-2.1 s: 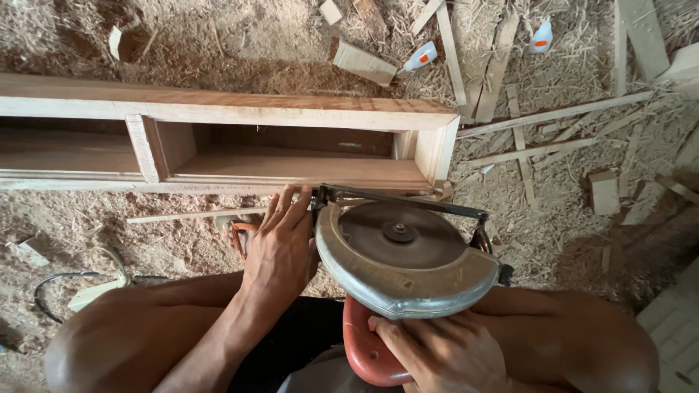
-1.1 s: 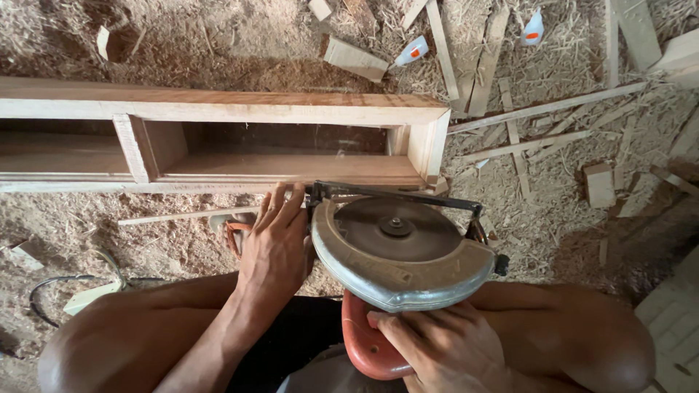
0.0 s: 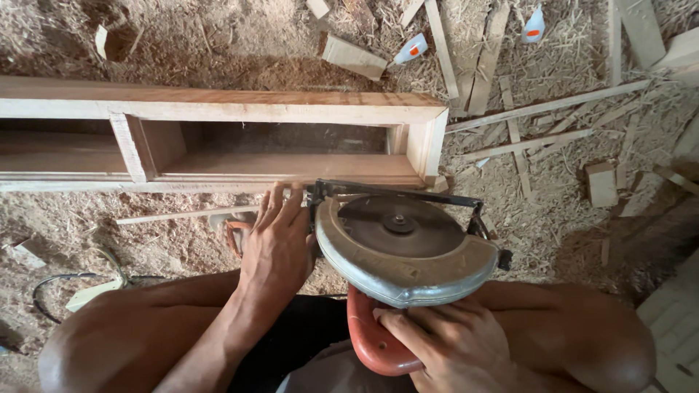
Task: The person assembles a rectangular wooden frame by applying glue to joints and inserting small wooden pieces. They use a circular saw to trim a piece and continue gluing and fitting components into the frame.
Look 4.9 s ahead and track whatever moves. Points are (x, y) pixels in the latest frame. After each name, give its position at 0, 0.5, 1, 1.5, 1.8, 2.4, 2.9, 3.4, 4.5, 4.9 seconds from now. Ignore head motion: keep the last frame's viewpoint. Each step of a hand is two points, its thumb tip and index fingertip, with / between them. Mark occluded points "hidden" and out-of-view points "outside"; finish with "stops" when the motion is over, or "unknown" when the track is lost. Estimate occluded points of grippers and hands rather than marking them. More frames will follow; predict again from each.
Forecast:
circular saw with red handle: (405, 253) (409, 250) (412, 247) (424, 250) (419, 274) (424, 328) outside (628, 340) hidden hidden
long rectangular wooden frame: (222, 136) (222, 135) (222, 136) (221, 136) (205, 133) (205, 133) (205, 133) (205, 131) (215, 135) (236, 124)
small white glue bottle with orange label: (411, 49) (411, 49) (411, 49) (411, 49) (411, 49) (411, 49) (411, 49) (411, 49) (411, 49) (421, 38)
left hand: (314, 237)/(308, 203) (317, 236)/(310, 202) (321, 236)/(313, 207) (329, 238)/(321, 210) (385, 334)/(396, 264) (442, 384)/(501, 334) outside (301, 139)/(287, 167) (296, 140)/(287, 145) (299, 133)/(290, 138)
right hand: (410, 355)/(384, 317) (411, 347)/(391, 314) (418, 342)/(395, 309) (428, 345)/(406, 314) (414, 366)/(404, 346) outside outside (579, 284)/(580, 279) (480, 76)/(482, 70) (410, 63)/(400, 48)

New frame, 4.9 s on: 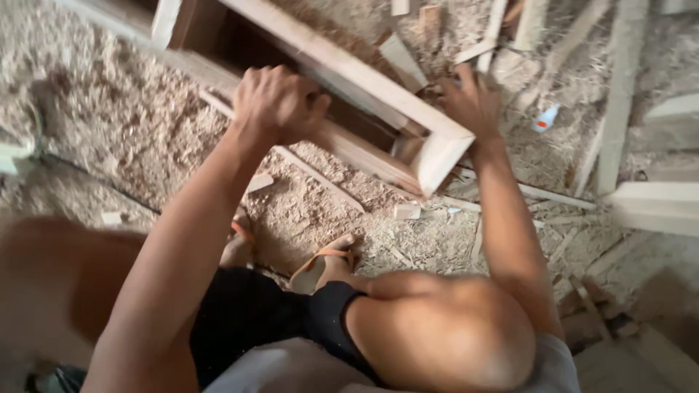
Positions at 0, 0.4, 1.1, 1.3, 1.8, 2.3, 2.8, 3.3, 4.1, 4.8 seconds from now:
long rectangular wooden frame: (268, 57) (343, 103) (329, 114) (323, 107) (300, 94) (298, 95) (302, 98) (302, 99) (293, 77) (278, 75)
small white glue bottle with orange label: (455, 81) (484, 79) (469, 203) (458, 207) (443, 210) (412, 194) (404, 191) (402, 192) (494, 187) (480, 197)
small white glue bottle with orange label: (545, 118) (545, 118) (545, 118) (545, 118) (545, 118) (545, 118) (545, 118) (545, 118) (545, 118) (500, 173)
left hand: (321, 97)/(308, 99) (319, 91)/(309, 104) (387, 189)/(367, 142) (386, 182)/(366, 147) (387, 182)/(364, 146) (383, 184)/(363, 143) (387, 184)/(363, 141) (380, 185)/(363, 143) (379, 189)/(366, 146) (385, 187)/(369, 142)
right hand: (437, 97)/(436, 79) (469, 78)/(479, 69) (454, 203)/(475, 194) (444, 208)/(462, 199) (425, 210)/(438, 197) (412, 199)/(414, 185) (416, 195)/(407, 183) (421, 202)/(403, 185) (502, 188)/(508, 173) (488, 171)/(499, 169)

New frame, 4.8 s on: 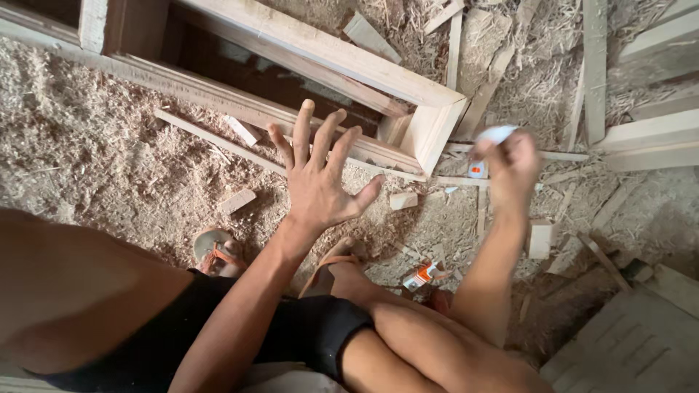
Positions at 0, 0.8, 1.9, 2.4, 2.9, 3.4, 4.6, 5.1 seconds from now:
long rectangular wooden frame: (240, 63) (244, 74) (248, 77) (243, 74) (251, 71) (267, 75) (243, 66) (240, 68)
small white glue bottle with orange label: (497, 135) (400, 172) (457, 170) (501, 172) (523, 79) stops
tiny pale wood piece: hidden hidden hidden hidden hidden hidden (433, 196) (384, 177)
left hand: (382, 172)/(355, 125) (380, 171)/(356, 128) (382, 169)/(357, 133) (382, 170)/(354, 135) (373, 170)/(351, 134) (374, 174)/(351, 137) (378, 175)/(352, 136) (358, 193)/(351, 130)
right hand: (483, 137)/(493, 132) (432, 173)/(414, 165) (462, 179)/(460, 164) (495, 182)/(503, 159) (516, 71)/(532, 59) (453, 185)/(454, 178) (431, 202)/(435, 189) (375, 187)/(384, 177)

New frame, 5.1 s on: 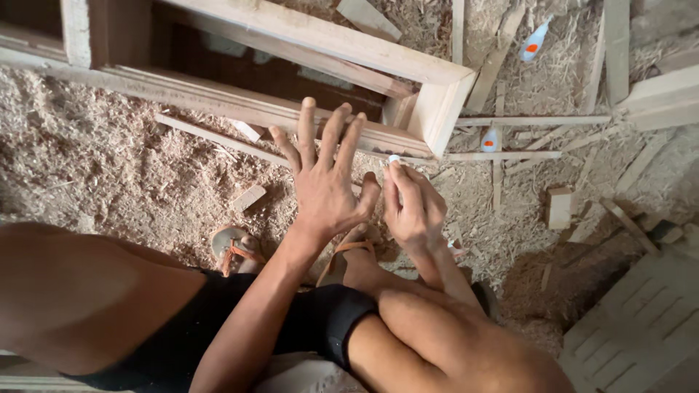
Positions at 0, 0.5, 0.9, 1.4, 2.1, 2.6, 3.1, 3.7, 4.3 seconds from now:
left hand: (369, 179)/(356, 114) (367, 178)/(359, 117) (380, 179)/(359, 117) (384, 180)/(372, 128) (378, 175)/(369, 130) (380, 174)/(374, 133) (378, 175)/(375, 133) stops

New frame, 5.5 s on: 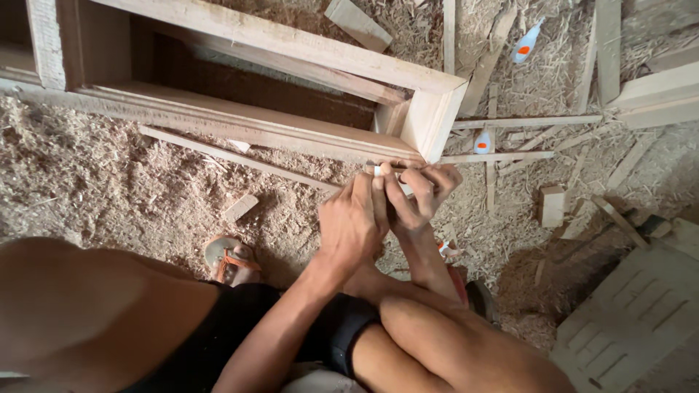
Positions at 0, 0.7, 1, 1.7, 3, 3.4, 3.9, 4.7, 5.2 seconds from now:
small white glue bottle with orange label: (525, 45) (525, 45) (533, 31) (446, 139) (393, 150) (400, 150) (497, 139) (524, 39) (527, 33)
tiny pale wood piece: (379, 170) (376, 161) (377, 161) (382, 160) (380, 158) (383, 158) (378, 159) (362, 154) (366, 150)
left hand: (378, 177)/(371, 187) (380, 165)/(382, 187) (380, 164)/(379, 183) (386, 164)/(384, 183) (390, 163)/(388, 183) (390, 164)/(395, 184) (386, 164)/(386, 182) (365, 159)/(366, 184) (370, 156)/(377, 179)
right hand: (379, 180)/(381, 173) (543, 68)/(544, 64) (525, 28)/(525, 32) (447, 138)/(448, 129) (422, 156)/(404, 139) (429, 152)/(410, 141) (493, 144)/(499, 126) (516, 37)/(525, 25) outside

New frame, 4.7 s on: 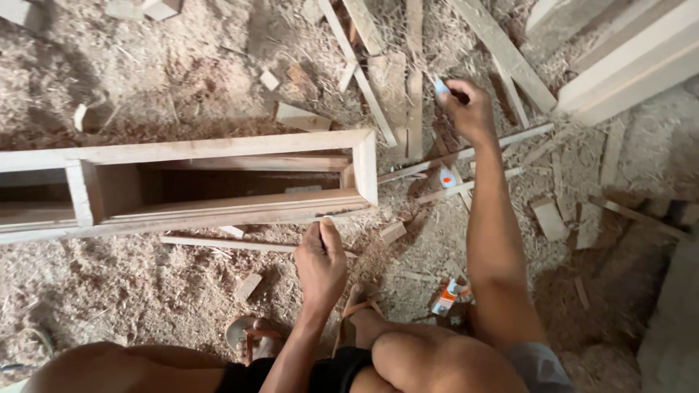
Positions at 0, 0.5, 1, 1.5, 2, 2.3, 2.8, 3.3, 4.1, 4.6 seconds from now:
left hand: (326, 223)/(336, 244) (332, 219)/(346, 237) (337, 213)/(351, 231) (335, 214)/(345, 234) (337, 216)/(348, 235) (332, 217)/(341, 235) (334, 224)/(348, 242) (330, 223)/(342, 247) (326, 227)/(338, 250) (317, 229)/(325, 258)
right hand: (436, 91)/(442, 80) (351, 35)/(348, 25) outside outside/(221, 9) outside/(209, 8) unknown

